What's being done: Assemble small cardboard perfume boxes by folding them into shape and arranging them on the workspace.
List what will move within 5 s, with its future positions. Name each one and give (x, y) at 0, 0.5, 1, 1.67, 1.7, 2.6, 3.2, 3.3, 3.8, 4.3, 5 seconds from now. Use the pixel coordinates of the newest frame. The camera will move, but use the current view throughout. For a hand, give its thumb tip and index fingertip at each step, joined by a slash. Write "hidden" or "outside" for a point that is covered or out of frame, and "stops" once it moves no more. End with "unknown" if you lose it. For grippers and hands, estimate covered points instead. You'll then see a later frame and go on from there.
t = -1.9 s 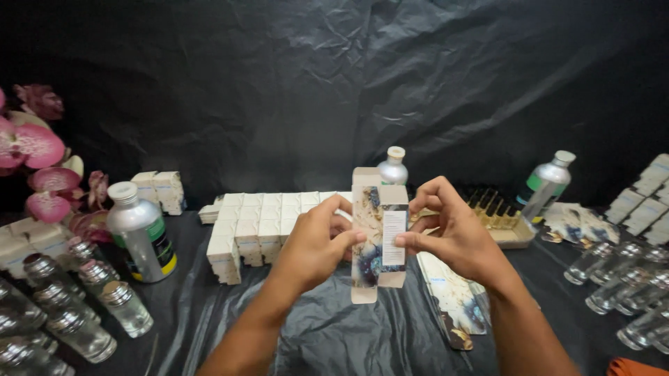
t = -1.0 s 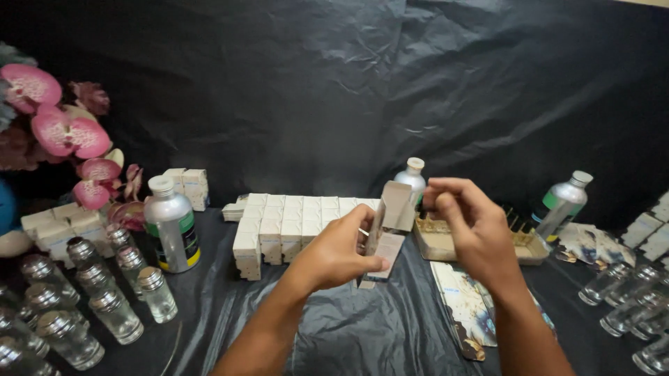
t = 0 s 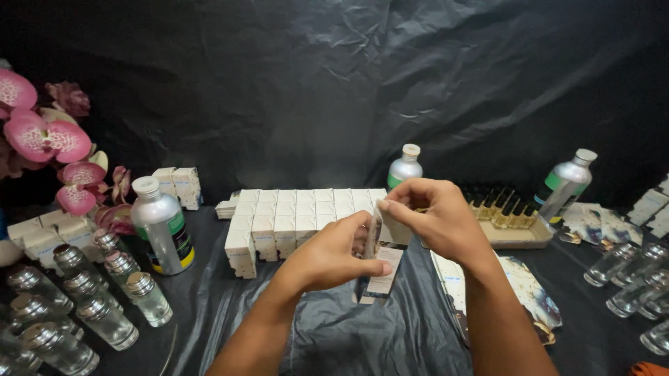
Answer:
floral-print cardboard perfume box: (385, 254) (382, 254) (381, 253) (380, 252) (380, 252) (380, 255) (367, 221) (380, 231) (381, 242) (378, 262) (379, 260)
left hand: (389, 271)/(383, 239) (383, 272)/(380, 243) (383, 270)/(380, 235) (384, 271)/(380, 236) (384, 270)/(380, 236) (381, 272)/(379, 240) (383, 235)/(319, 163) (383, 232)/(363, 164) (378, 278)/(379, 239) (384, 279)/(382, 239) (385, 274)/(380, 239)
right hand: (387, 207)/(385, 204) (391, 210)/(382, 203) (393, 211)/(385, 204) (393, 212)/(379, 205) (393, 212)/(378, 204) (393, 222)/(383, 206) (382, 242)/(375, 213) (381, 248)/(375, 223) (410, 183)/(393, 199) (380, 213)/(382, 209) (388, 217)/(378, 208)

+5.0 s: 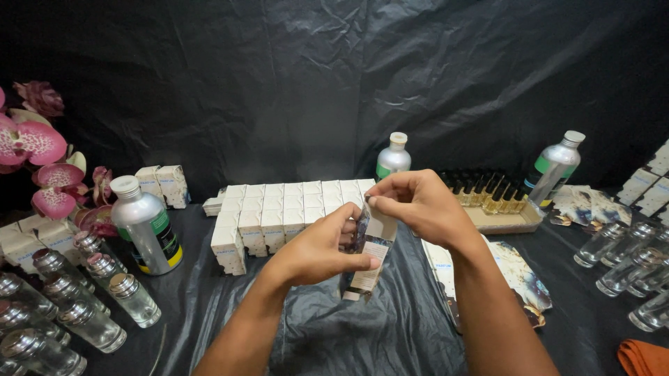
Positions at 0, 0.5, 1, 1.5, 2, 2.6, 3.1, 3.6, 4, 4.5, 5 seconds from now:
floral-print cardboard perfume box: (368, 251) (368, 251) (368, 251) (368, 250) (368, 249) (368, 245) (364, 227) (364, 234) (362, 235) (363, 236) (373, 220)
left hand: (374, 265)/(368, 229) (373, 264)/(368, 228) (372, 264)/(368, 228) (375, 263)/(371, 227) (374, 261)/(370, 226) (374, 262)/(366, 214) (371, 235)/(354, 183) (371, 235)/(368, 201) (370, 233)/(356, 194) (371, 233)/(365, 194) (366, 215)/(337, 183)
right hand: (376, 207)/(365, 198) (373, 201)/(366, 196) (373, 201)/(365, 197) (369, 200)/(365, 196) (372, 204)/(363, 198) (379, 202)/(370, 187) (387, 195)/(373, 184) (382, 182)/(375, 175) (376, 194)/(370, 186) (375, 203)/(367, 194) (381, 238)/(382, 196)

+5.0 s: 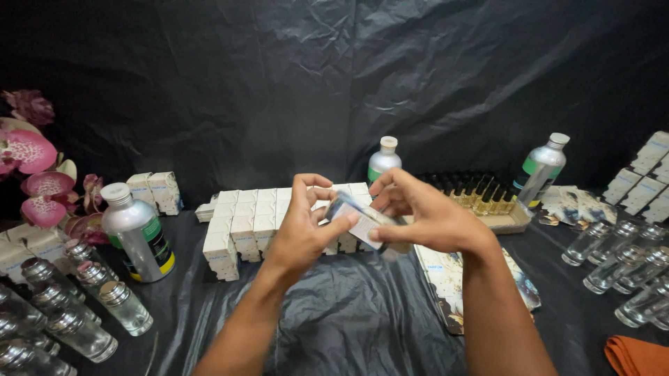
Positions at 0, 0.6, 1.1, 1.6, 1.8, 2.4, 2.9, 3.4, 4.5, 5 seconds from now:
floral-print cardboard perfume box: (363, 223) (415, 261) (443, 245) (415, 256) (381, 264) (315, 284) stops
small black-capped perfume bottle: hidden hidden (486, 203) (481, 191) (455, 176) (313, 258) (305, 259) (321, 262) hidden hidden
left hand: (356, 219)/(328, 188) (415, 284)/(402, 254) (449, 253)/(443, 236) (419, 269)/(412, 248) (385, 277)/(379, 256) (321, 291)/(311, 268) (319, 295)/(312, 272) (321, 296)/(311, 269) (325, 297)/(313, 267) (323, 297)/(313, 264)
right hand: (371, 242)/(372, 200) (445, 186)/(450, 190) (504, 200)/(485, 186) (493, 182)/(485, 179) (473, 164)/(468, 163) (321, 245)/(317, 241) (317, 249)/(317, 244) (338, 249)/(333, 244) (318, 276)/(313, 268) (310, 275)/(310, 268)

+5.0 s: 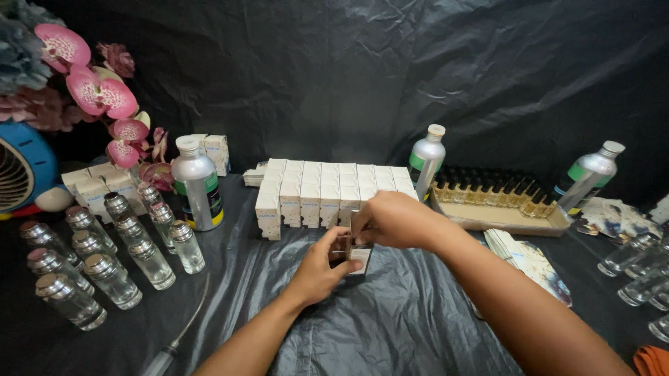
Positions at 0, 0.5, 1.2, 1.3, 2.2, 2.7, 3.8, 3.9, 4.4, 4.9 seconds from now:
floral-print cardboard perfume box: (358, 256) (357, 247) (357, 249) (355, 250) (360, 244) (358, 243) (289, 220) stops
left hand: (366, 264)/(357, 234) (361, 257)/(347, 224) (357, 251)/(358, 233) (358, 251)/(354, 231) (353, 251)/(354, 219) (353, 248)/(349, 217) (267, 210)/(252, 197) (266, 211)/(253, 199) (268, 210)/(254, 200) (275, 209)/(255, 200)
right hand: (357, 242)/(357, 236) (368, 249)/(366, 223) (369, 224)/(361, 219) (365, 231)/(363, 229) (359, 250)/(362, 230) (362, 242)/(358, 231) (292, 222)/(299, 210) (294, 234)/(303, 219) (295, 238)/(301, 226) (296, 237)/(293, 195)

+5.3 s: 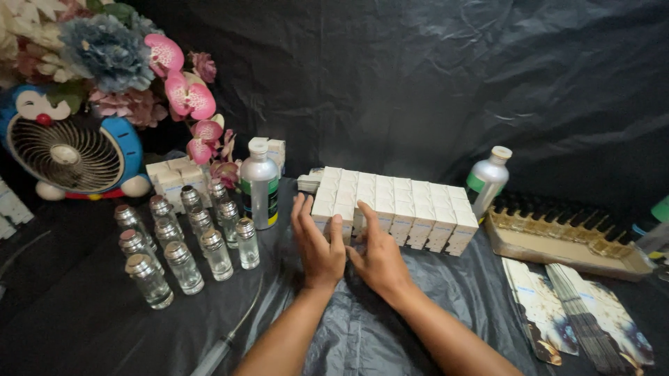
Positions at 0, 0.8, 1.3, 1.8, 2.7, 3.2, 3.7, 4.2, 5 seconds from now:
floral-print cardboard perfume box: (539, 310) (539, 310) (546, 311) (551, 312) (568, 277) (484, 255) (468, 239) (469, 243) (460, 235)
left hand: (334, 215)/(310, 196) (536, 309)/(533, 293) (543, 312)/(538, 293) (544, 311)/(538, 282) (593, 292)/(546, 241) (502, 275)/(491, 243) (460, 245)/(455, 243) (468, 237)/(463, 237) (451, 230)/(448, 223)
right hand: (351, 249)/(361, 204) (539, 295)/(538, 268) (546, 312)/(545, 270) (548, 310)/(550, 269) (578, 245)/(572, 229) (491, 253)/(504, 212) (461, 237)/(477, 230) (472, 231)/(480, 226) (476, 223)/(484, 226)

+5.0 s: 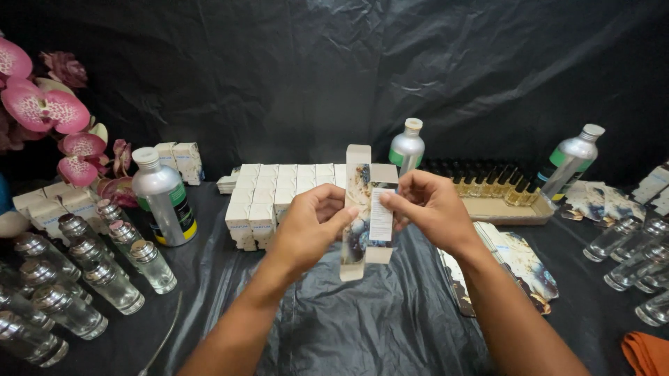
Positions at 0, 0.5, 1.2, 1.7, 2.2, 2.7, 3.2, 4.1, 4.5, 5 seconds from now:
floral-print cardboard perfume box: (368, 213) (364, 217) (369, 211) (384, 232) (386, 236) stops
left hand: (356, 210)/(355, 204) (353, 207)/(356, 204) (379, 244)/(363, 198) (388, 260)/(377, 224) (392, 259)/(381, 224) (397, 260)/(384, 229) stops
right hand: (382, 198)/(391, 199) (384, 204)/(396, 174) (376, 229)/(380, 194) (405, 169)/(391, 183) (389, 196)/(388, 188) (392, 196)/(389, 190) (395, 196)/(389, 190) (390, 198)/(387, 192) (388, 199)/(387, 193) (393, 206)/(386, 192)

